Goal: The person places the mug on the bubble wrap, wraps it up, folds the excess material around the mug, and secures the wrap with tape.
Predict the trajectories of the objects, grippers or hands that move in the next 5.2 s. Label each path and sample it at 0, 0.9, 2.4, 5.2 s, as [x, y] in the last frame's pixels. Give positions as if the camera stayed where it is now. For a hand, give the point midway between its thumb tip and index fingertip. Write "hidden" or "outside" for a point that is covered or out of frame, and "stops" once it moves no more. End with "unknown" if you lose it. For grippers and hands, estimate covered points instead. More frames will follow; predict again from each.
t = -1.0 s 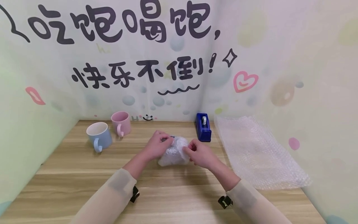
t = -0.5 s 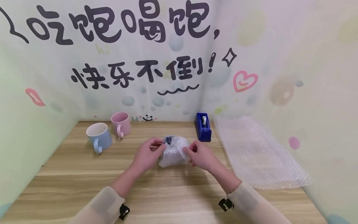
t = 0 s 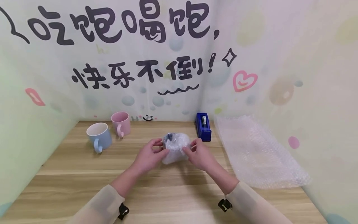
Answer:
bubble-wrapped dark mug: [176, 147] [179, 122] stops
clear bubble wrap sheet: [258, 151] [258, 151] [261, 149] [167, 173]
left hand: [165, 144] [169, 120] [143, 148] unknown
right hand: [186, 148] [188, 121] [244, 152] [193, 171]

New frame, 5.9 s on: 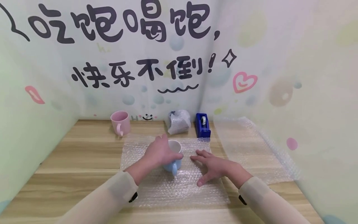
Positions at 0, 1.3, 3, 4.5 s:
clear bubble wrap sheet: hidden [172, 174] [163, 175] [177, 178]

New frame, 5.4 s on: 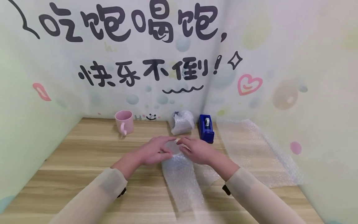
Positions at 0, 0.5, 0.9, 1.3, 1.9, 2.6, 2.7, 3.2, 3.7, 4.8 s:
clear bubble wrap sheet: [183, 175] [184, 167] [185, 167] [184, 167] [176, 161] [175, 160] [175, 160] [175, 161] [176, 161] [182, 163]
left hand: [173, 153] [172, 156] [173, 155] [174, 149] [168, 157] [170, 144] [171, 147] [171, 154] [172, 156] [167, 149]
right hand: [178, 146] [181, 204] [182, 206] [179, 199] [169, 147] [178, 156] [178, 157] [177, 157] [175, 157] [186, 147]

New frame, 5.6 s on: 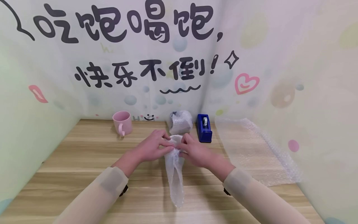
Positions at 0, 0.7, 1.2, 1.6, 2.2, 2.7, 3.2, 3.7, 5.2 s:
clear bubble wrap sheet: [175, 164] [175, 160] [174, 155] stops
right hand: [177, 151] [178, 172] [177, 142] [179, 140] [177, 145] [176, 152] [177, 153] [177, 151] [205, 125]

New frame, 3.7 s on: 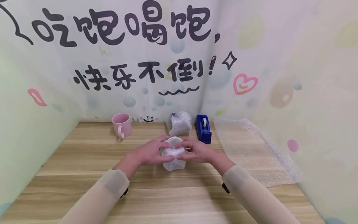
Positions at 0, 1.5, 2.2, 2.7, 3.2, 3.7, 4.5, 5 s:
right hand: [176, 153] [204, 126] [205, 136] [206, 138] [210, 141] [204, 149] unknown

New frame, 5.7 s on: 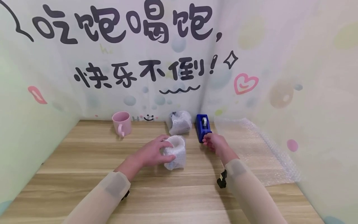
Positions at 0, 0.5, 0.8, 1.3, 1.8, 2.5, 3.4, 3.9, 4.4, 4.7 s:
strip of clear tape: hidden hidden [202, 139] [195, 136] [176, 130] [173, 135] [174, 136] hidden hidden hidden
right hand: [204, 137] [203, 140] [199, 141] [195, 136] [176, 135] [173, 129] [176, 134] [174, 135] stops

